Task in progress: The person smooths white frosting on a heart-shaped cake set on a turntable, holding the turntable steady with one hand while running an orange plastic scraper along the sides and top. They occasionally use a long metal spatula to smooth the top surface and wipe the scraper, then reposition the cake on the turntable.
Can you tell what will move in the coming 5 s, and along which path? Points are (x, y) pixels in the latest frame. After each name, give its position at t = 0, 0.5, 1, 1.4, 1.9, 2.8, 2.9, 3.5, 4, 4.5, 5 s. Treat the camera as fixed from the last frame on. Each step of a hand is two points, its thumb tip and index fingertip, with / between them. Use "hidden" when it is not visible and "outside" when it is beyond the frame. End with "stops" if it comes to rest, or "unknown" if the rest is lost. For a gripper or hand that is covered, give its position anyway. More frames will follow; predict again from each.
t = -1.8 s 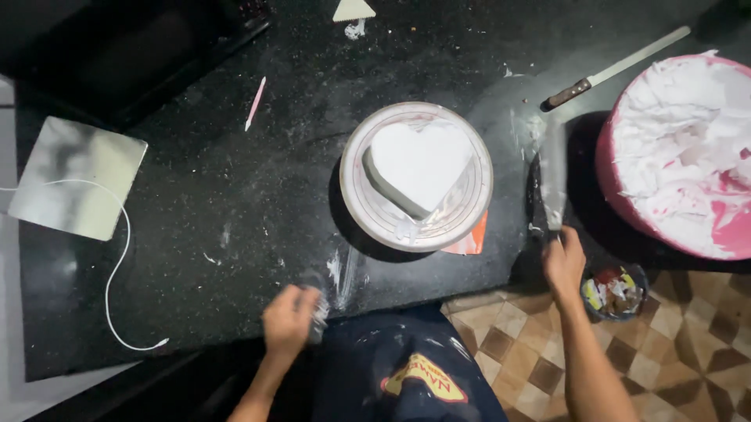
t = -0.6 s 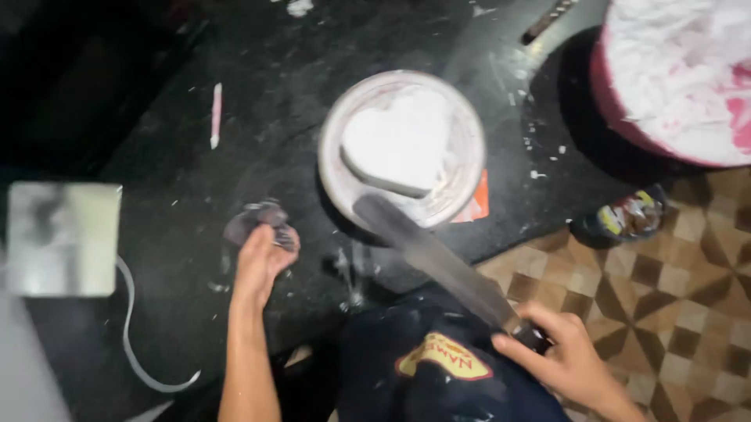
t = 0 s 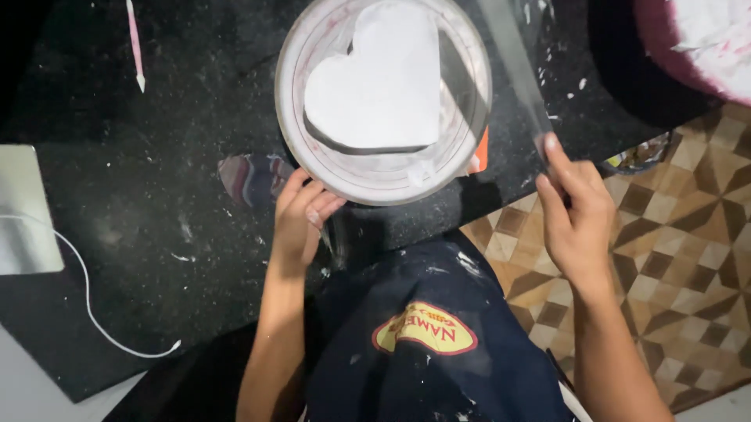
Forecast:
long metal spatula with black handle: (524, 82) (491, 87) (456, 97) (546, 71) (643, 109) (300, 259) (304, 260) (532, 79) (512, 97) (477, 113) (406, 171)
dark striped wiping cloth: (251, 179) (251, 179) (251, 179) (251, 179) (251, 179) (226, 199) (216, 211) (255, 183) stops
round cake turntable: (384, 94) (385, 90) (392, 81) (378, 63) (363, 52) (395, 75) (395, 75) (377, 95) (379, 87) (383, 88) (374, 80)
white heart-shaped cake: (378, 82) (379, 84) (382, 79) (372, 52) (358, 40) (401, 57) (401, 57) (379, 78) (388, 79) (390, 84) (384, 70)
left hand: (316, 179)/(323, 162) (316, 178)/(322, 158) (318, 167)/(324, 148) (277, 156)/(282, 131) (288, 173)/(287, 146) (233, 237)/(202, 221) (220, 231)/(190, 219) (304, 181)/(320, 163) (298, 171)/(326, 166) (302, 169)/(326, 162) (297, 170)/(314, 160)
right hand: (543, 179)/(555, 135) (516, 156)/(516, 117) (502, 170)/(494, 133) (554, 179)/(565, 145) (600, 182)/(626, 155) (348, 283)/(328, 259) (386, 289)/(363, 260) (569, 174)/(568, 129) (551, 173)/(540, 131) (528, 188)/(513, 147) (493, 222)/(479, 188)

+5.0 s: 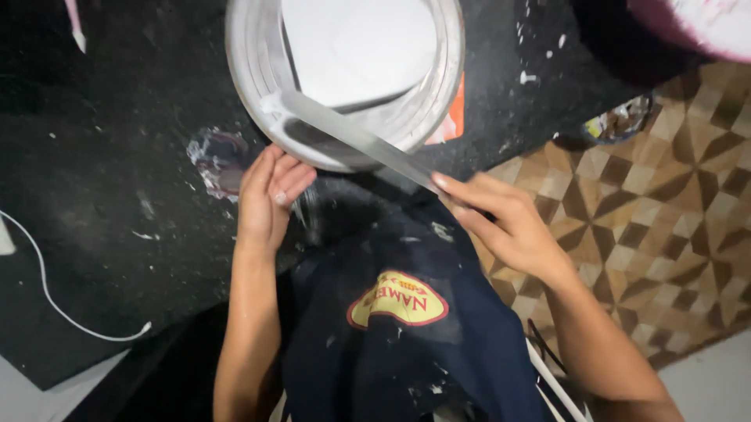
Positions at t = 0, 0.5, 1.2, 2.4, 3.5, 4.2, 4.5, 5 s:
long metal spatula with black handle: (381, 150) (682, 100) (262, 242) (483, 69) (365, 157) (588, 164) (210, 229) (425, 169)
dark striped wiping cloth: (218, 162) (231, 158) (204, 208) (222, 159) (222, 159) (200, 222) (224, 240) (228, 155)
white heart-shaped cake: (354, 41) (353, 28) (353, 28) (353, 58) (354, 45) (367, 52) stops
left hand: (268, 151)/(287, 141) (233, 166)/(217, 157) (210, 205)/(205, 209) (279, 160)/(295, 157) (274, 153)/(267, 137) (197, 245)/(199, 219) (248, 258)/(222, 226) (293, 183)/(293, 162)
right hand: (469, 201)/(455, 166) (636, 187)/(655, 156) (308, 266)/(277, 226) (515, 153)/(512, 110) (446, 211)/(431, 179) (545, 251)/(556, 235) (298, 261)/(289, 243) (480, 256)/(463, 218)

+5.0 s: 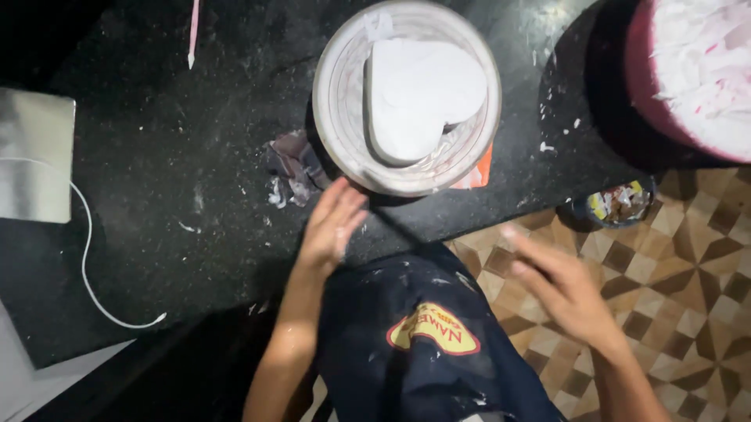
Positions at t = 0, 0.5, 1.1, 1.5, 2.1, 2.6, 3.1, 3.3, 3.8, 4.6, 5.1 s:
long metal spatula with black handle: (469, 193) (520, 133) (486, 118) (462, 130) (375, 204) (302, 230) (519, 148) (537, 129) (499, 101) (458, 117) (363, 196)
dark striped wiping cloth: (295, 166) (295, 166) (295, 166) (295, 166) (289, 170) (255, 194) (294, 147) (294, 147) (294, 147) (294, 147) (293, 132)
round cake turntable: (407, 97) (402, 110) (417, 108) (420, 108) (423, 109) (423, 109) (414, 104) (419, 104) (423, 105) (424, 102) (420, 99)
white heart-shaped cake: (420, 94) (402, 110) (415, 110) (416, 109) (427, 105) (427, 105) (415, 98) (418, 95) (423, 95) (416, 96) (418, 87)
left hand: (340, 198)/(340, 182) (309, 175)/(332, 169) (310, 167)/(339, 164) (312, 164)/(340, 161) (297, 176)/(291, 168) (245, 198)/(229, 192) (317, 161)/(344, 158) (309, 158)/(335, 152) (317, 169)/(348, 165) (322, 160)/(353, 157) (318, 148)/(306, 130)
right hand: (511, 272)/(499, 237) (535, 210)/(542, 176) (503, 173)/(503, 143) (486, 184)/(484, 155) (431, 262)/(412, 225) (342, 259)/(334, 234) (544, 236)/(548, 191) (552, 212)/(560, 171) (522, 164)/(520, 123) (493, 174)/(480, 138) (429, 245)/(403, 209)

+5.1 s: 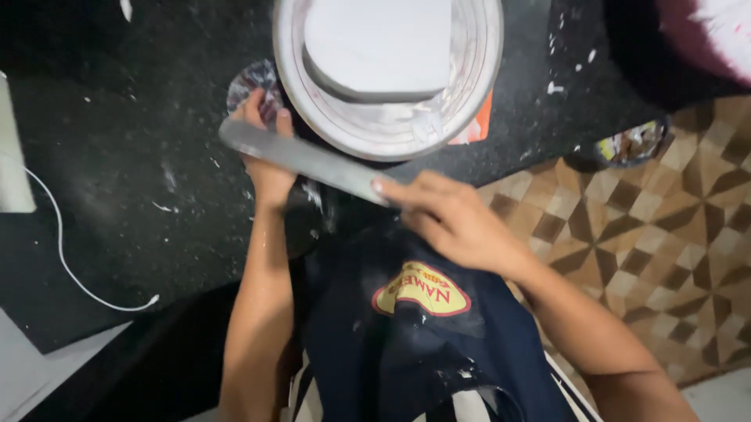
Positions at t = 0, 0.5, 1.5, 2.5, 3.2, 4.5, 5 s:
long metal spatula with black handle: (329, 169) (232, 139) (532, 88) (544, 93) stops
dark striped wiping cloth: (255, 94) (246, 156) (237, 127) (231, 103) (429, 167) (317, 186) (362, 174)
round cake turntable: (388, 47) (388, 47) (388, 47) (388, 47) (388, 47) (388, 47) (416, 41)
white heart-shaped cake: (381, 38) (381, 38) (381, 38) (381, 38) (381, 38) (381, 38) (406, 25)
orange plastic scraper: (478, 124) (478, 124) (478, 124) (465, 136) (475, 172) (495, 276) (681, 102)
left hand: (288, 111)/(272, 90) (251, 173)/(235, 155) (264, 147)/(244, 127) (263, 121)/(241, 88) (431, 182)/(429, 155) (332, 168)/(316, 155) (323, 150)/(323, 124)
right hand: (411, 217)/(378, 179) (299, 184)/(295, 158) (503, 125)/(524, 101) (450, 156)/(467, 120) (454, 181)/(482, 170) (479, 273)/(474, 259) (520, 119)/(518, 112)

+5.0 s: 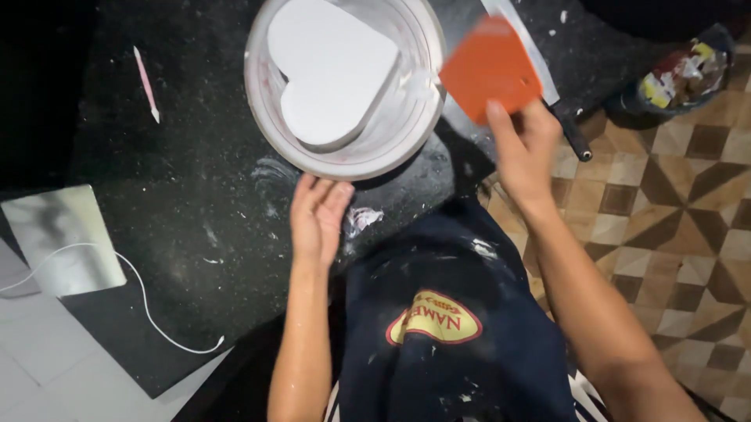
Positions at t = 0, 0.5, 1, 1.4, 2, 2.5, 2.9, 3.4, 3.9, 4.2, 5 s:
round cake turntable: (345, 76) (343, 70) (342, 57) (341, 48) (352, 52) (348, 55) (338, 52) (338, 54) (343, 61) (350, 69) (348, 63)
white heart-shaped cake: (326, 68) (333, 66) (331, 57) (321, 49) (328, 54) (324, 52) (319, 46) (318, 48) (323, 58) (331, 68) (335, 60)
orange plastic scraper: (490, 70) (430, 39) (433, 46) (534, 32) (689, 10) (458, 15) (411, 14) (419, 9) (426, 53) (500, 89) (419, 36)
left hand: (326, 185)/(325, 162) (295, 162)/(300, 139) (295, 153)/(303, 132) (272, 158)/(284, 137) (278, 156)/(290, 144) (285, 160)/(296, 145) (284, 160)/(294, 145) (284, 160)/(293, 144) (275, 154)/(288, 143) (277, 146)/(287, 128) (309, 147)/(317, 133)
right hand: (492, 105)/(491, 98) (433, 43)/(435, 38) (443, 68)/(443, 41) outside (702, 0)/outside (459, 46)/(458, 27) (416, 44)/(422, 14) (425, 34)/(430, 0) (434, 87)/(437, 60) (503, 113)/(506, 91) (421, 36)/(423, 33)

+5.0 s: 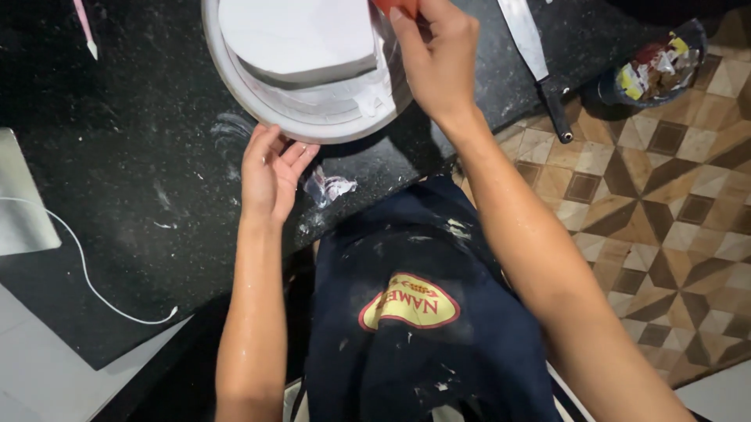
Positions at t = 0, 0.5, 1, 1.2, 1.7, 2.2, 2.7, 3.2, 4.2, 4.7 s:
round cake turntable: (315, 33) (312, 48) (310, 52) (314, 52) (316, 44) (313, 45) (328, 38) (316, 36) (315, 58) (316, 71)
white heart-shaped cake: (300, 29) (296, 48) (295, 53) (298, 55) (304, 51) (310, 51) (311, 36) (291, 25) (301, 57) (304, 69)
orange plastic scraper: (397, 7) (395, 57) (401, 61) (412, 51) (419, 32) (408, 24) (583, 38) (623, 91) (393, 54) (375, 92)
left hand: (273, 128)/(282, 113) (278, 127)/(287, 114) (293, 131)/(301, 120) (305, 136)/(312, 127) (338, 144)/(348, 136) (296, 129)/(301, 120) (265, 137)/(276, 124) (242, 134)/(254, 125) (285, 145)/(295, 137) (293, 144)/(301, 143)
right hand: (399, 7)/(402, 4) (398, 83)/(396, 49) (404, 82)/(406, 50) (416, 64)/(418, 33) (413, 37)/(416, 19) (398, 21)/(403, 17) (589, 79)/(613, 51) (619, 115)/(627, 91) (391, 67)/(394, 40) (384, 119)/(379, 88)

